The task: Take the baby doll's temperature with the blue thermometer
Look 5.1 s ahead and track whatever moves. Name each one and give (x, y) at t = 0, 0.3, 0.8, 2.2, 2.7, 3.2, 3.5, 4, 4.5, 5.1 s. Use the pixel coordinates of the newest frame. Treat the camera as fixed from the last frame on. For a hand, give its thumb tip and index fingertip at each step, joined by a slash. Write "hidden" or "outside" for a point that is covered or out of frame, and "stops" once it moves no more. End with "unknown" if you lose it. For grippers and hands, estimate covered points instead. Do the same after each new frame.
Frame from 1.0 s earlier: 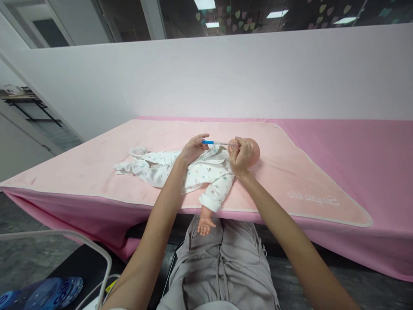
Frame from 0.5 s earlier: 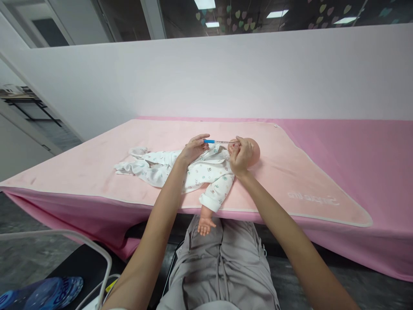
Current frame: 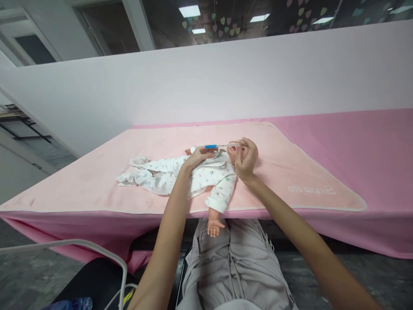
blue-tipped thermometer: (221, 146) (254, 167) (251, 180) hidden (249, 178) stops
left hand: (216, 155)/(217, 149) (219, 158)/(220, 155) (218, 156)/(218, 156) (217, 158)/(218, 156) (214, 156)/(217, 150) (217, 159)/(217, 149) (218, 160)/(218, 151) (202, 153)/(204, 152) (202, 166)/(205, 162) (202, 166)/(204, 162)
right hand: (240, 148)/(242, 139) (271, 178)/(277, 170) (250, 187)/(247, 183) (217, 156)/(213, 155) (220, 157)/(215, 154) (220, 157)/(213, 155) (220, 157)/(213, 156) (217, 162)/(210, 161) (207, 165)/(199, 158) (207, 163)/(201, 161)

